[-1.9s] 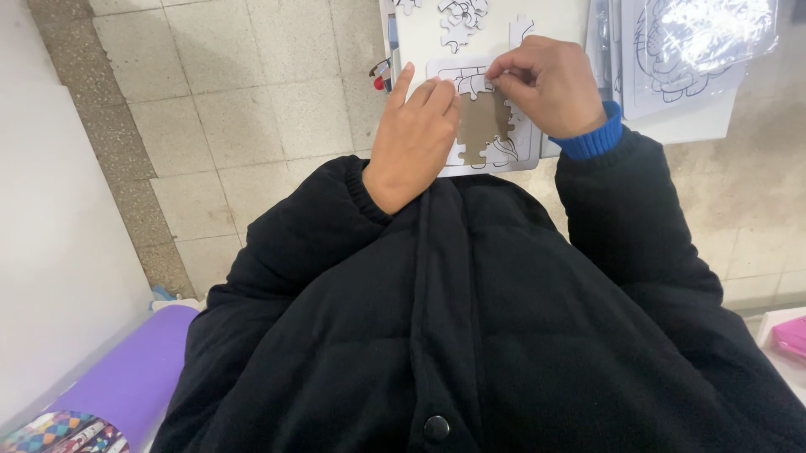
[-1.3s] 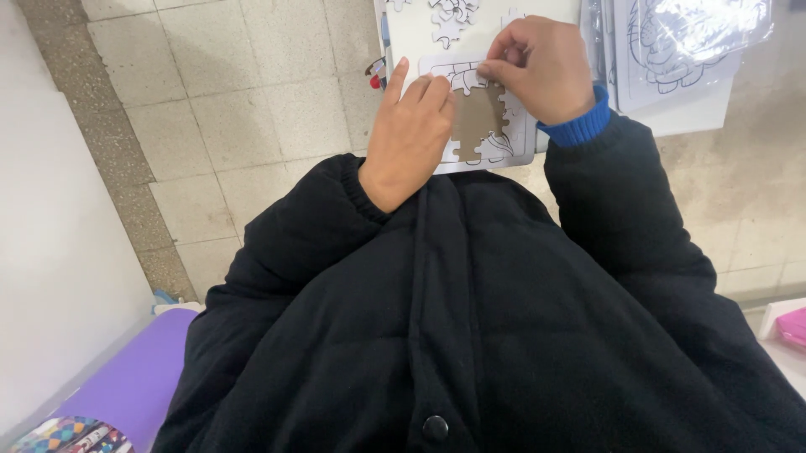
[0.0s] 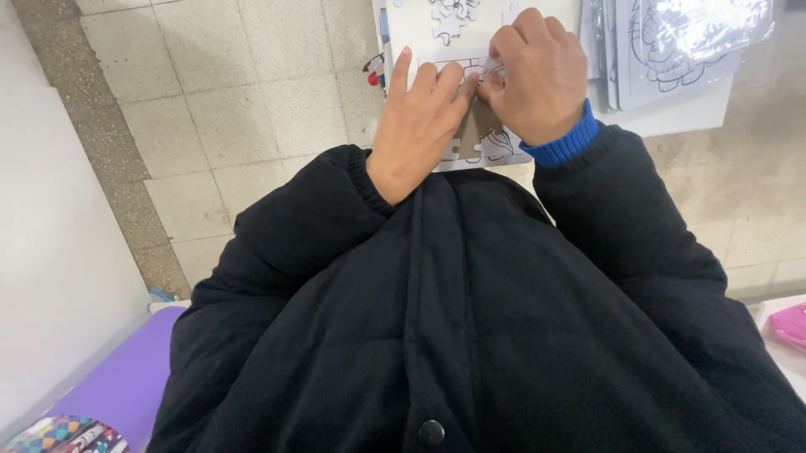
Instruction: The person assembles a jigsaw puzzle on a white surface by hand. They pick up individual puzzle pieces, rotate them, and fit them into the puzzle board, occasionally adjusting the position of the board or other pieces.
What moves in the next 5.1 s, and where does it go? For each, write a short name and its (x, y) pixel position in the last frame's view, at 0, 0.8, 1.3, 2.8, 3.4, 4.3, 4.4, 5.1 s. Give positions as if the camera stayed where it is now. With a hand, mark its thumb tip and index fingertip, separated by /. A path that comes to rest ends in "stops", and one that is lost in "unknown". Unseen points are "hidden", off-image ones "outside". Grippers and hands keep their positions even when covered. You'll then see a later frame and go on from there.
left hand: (451, 103)/(472, 67) (450, 106)/(466, 66) (451, 106)/(461, 66) (431, 96)/(427, 77) (427, 108)/(424, 55) (425, 96)/(422, 48) stops
right hand: (498, 77)/(503, 63) (493, 64)/(503, 57) (499, 67)/(488, 59) (444, 127)/(446, 67) (428, 148)/(448, 59) (428, 138)/(445, 50) (430, 135)/(444, 49) (429, 131)/(441, 48)

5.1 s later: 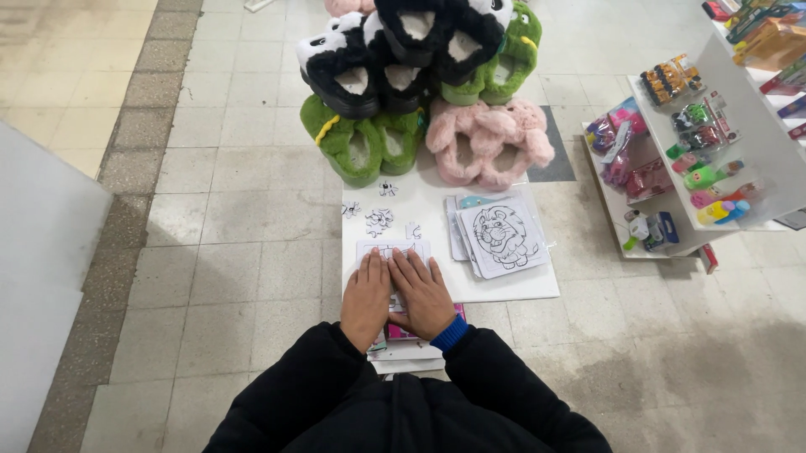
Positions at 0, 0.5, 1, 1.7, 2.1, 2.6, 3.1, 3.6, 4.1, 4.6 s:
left hand: (383, 288)/(381, 257) (384, 285)/(380, 253) (383, 283)/(381, 251) (384, 284)/(381, 251) (384, 286)/(382, 253) (379, 286)/(391, 261) (396, 270)/(408, 250) (389, 281)/(400, 258) (385, 292)/(394, 268) (391, 294)/(389, 285)
right hand: (385, 312)/(393, 259) (385, 309)/(392, 255) (384, 308)/(393, 252) (383, 308)/(392, 253) (385, 307)/(394, 254) (430, 288)/(443, 261) (424, 288)/(433, 266) (415, 289)/(413, 261) (415, 282)/(412, 262) (436, 273)/(427, 253)

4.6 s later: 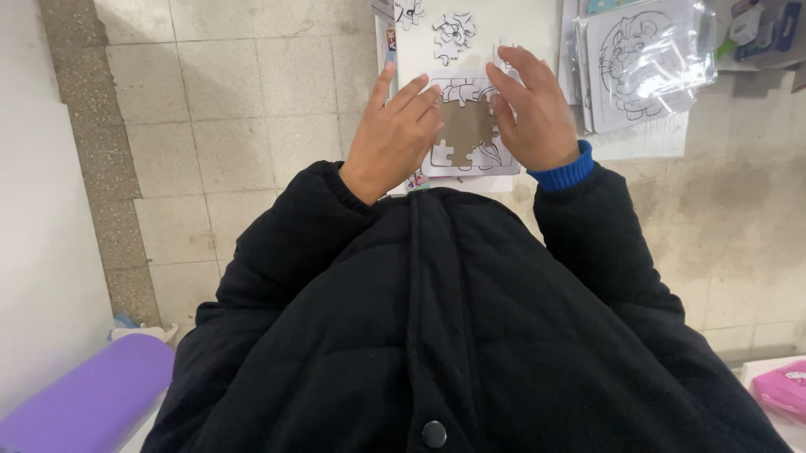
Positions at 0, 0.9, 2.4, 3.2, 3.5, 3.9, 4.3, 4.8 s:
left hand: (437, 127)/(434, 115) (442, 134)/(440, 106) (428, 123)/(436, 104) (428, 121)/(438, 102) (428, 122)/(439, 100) (427, 128)/(457, 93) (442, 132)/(456, 96) (448, 140)/(454, 100)
right hand: (498, 99)/(492, 69) (473, 120)/(474, 87) (488, 112)/(489, 95) (491, 112)/(481, 97) (491, 113)/(479, 99) (495, 114)/(484, 97) (488, 122)/(476, 111) (493, 124)/(478, 110)

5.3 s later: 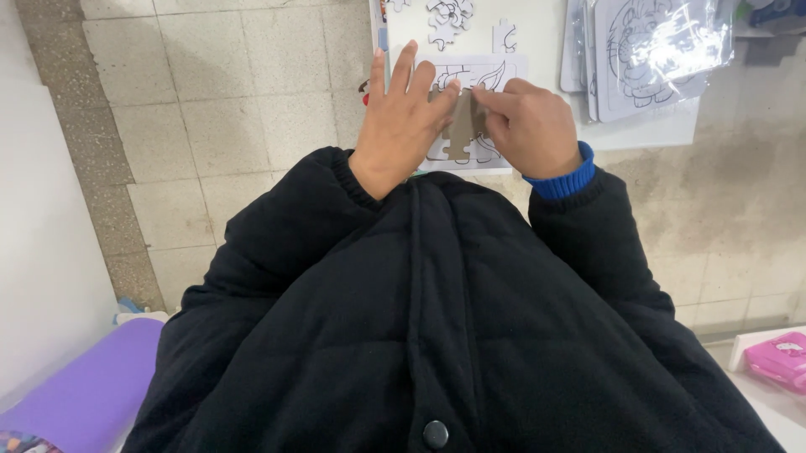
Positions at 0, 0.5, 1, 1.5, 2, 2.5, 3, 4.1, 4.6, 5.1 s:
white jigsaw edge piece with black lines: (467, 79) (467, 79) (456, 83) (460, 86) (447, 88) (447, 84) hidden hidden hidden hidden
white jigsaw piece with dense face drawing: (452, 11) (452, 11) (452, 11) (452, 11) (452, 11) (452, 11) (452, 11) (452, 11) (473, 25) (485, 29)
left hand: (448, 118)/(454, 81) (440, 116)/(448, 86) (439, 113)/(439, 95) (436, 112)/(444, 83) (424, 110)/(431, 115) (432, 107)/(430, 111) (429, 112)/(434, 100) (433, 116)/(440, 102) stops
right hand: (492, 109)/(475, 92) (476, 107)/(474, 71) (458, 95)/(454, 52) (463, 111)/(476, 51) (461, 101)/(446, 73) (466, 98)/(456, 80) (471, 69)/(452, 51) (458, 40)/outside (479, 28)/(492, 19) (454, 37)/(471, 7)

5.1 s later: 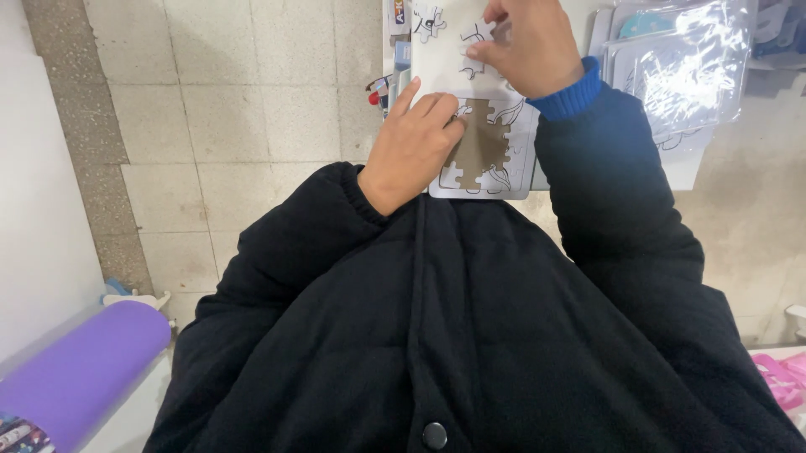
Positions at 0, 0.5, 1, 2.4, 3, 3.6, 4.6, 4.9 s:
white jigsaw edge piece with black lines: hidden (485, 110) (475, 102) (483, 100) (518, 29) hidden hidden hidden
left hand: (452, 133)/(458, 123) (447, 130)/(454, 122) (445, 130)/(457, 106) (447, 128)/(458, 108) (446, 130)/(459, 110) (445, 132)/(456, 114) (444, 126)/(457, 103) (446, 127)/(458, 105)
right hand: (474, 52)/(493, 25) (496, 103)/(491, 96) (489, 93)/(493, 87) (502, 93)/(500, 75) (516, 32)/(519, 13) (438, 39)/(432, 4) (525, 80)/(535, 51) (509, 71)/(536, 44)

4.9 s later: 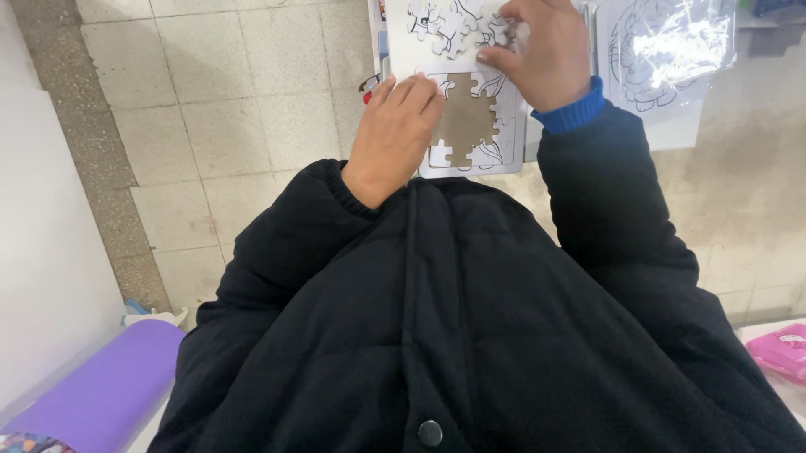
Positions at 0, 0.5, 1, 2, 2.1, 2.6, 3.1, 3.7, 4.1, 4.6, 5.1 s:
white jigsaw edge piece with black lines: hidden (498, 21) (502, 22) (458, 88) stops
white jigsaw piece with dense face drawing: (490, 33) (455, 50) stops
left hand: (427, 116)/(436, 92) (427, 116)/(437, 88) (427, 116)/(438, 90) (425, 118)/(435, 92) (425, 118)/(436, 92) (429, 116)/(440, 86) (443, 125)/(444, 78) (427, 117)/(441, 77) (438, 130)/(451, 95) (432, 131)/(438, 83) (429, 127)/(435, 90)
right hand: (487, 52)/(511, 22) (501, 24)/(501, 12) (490, 35)/(507, 12) (470, 81)/(473, 74) (467, 80)/(473, 77) (471, 88)/(460, 75) (489, 109)/(474, 91) (491, 114)/(470, 89) (488, 110)/(472, 89) (519, 98)/(501, 70) (462, 110)/(476, 80)

